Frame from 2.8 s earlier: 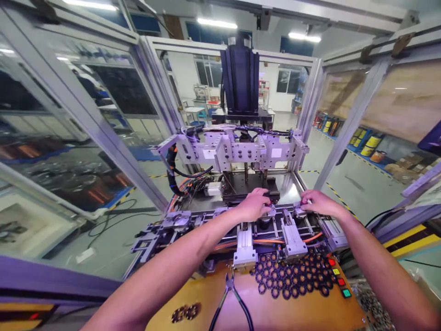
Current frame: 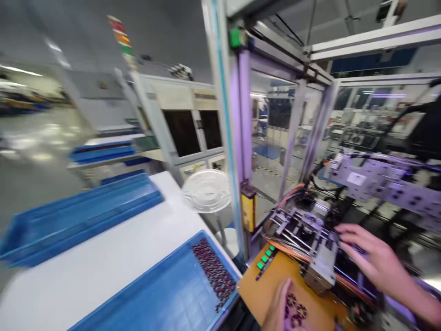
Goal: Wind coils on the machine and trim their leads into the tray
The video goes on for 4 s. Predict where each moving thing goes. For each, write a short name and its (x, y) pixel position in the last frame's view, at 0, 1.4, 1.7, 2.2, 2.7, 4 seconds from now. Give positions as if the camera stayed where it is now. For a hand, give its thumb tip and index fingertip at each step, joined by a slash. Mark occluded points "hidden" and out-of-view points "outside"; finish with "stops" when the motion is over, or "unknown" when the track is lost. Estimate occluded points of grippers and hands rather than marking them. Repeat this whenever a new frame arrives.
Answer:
left hand: outside/(289, 284) (286, 305)/(280, 282) (288, 277)/(286, 256) (319, 239)/(316, 226) outside (290, 309)/(283, 284)
right hand: (335, 238)/(329, 241) (310, 228)/(309, 223) (337, 245)/(323, 230) outside outside (376, 257)/(369, 258)

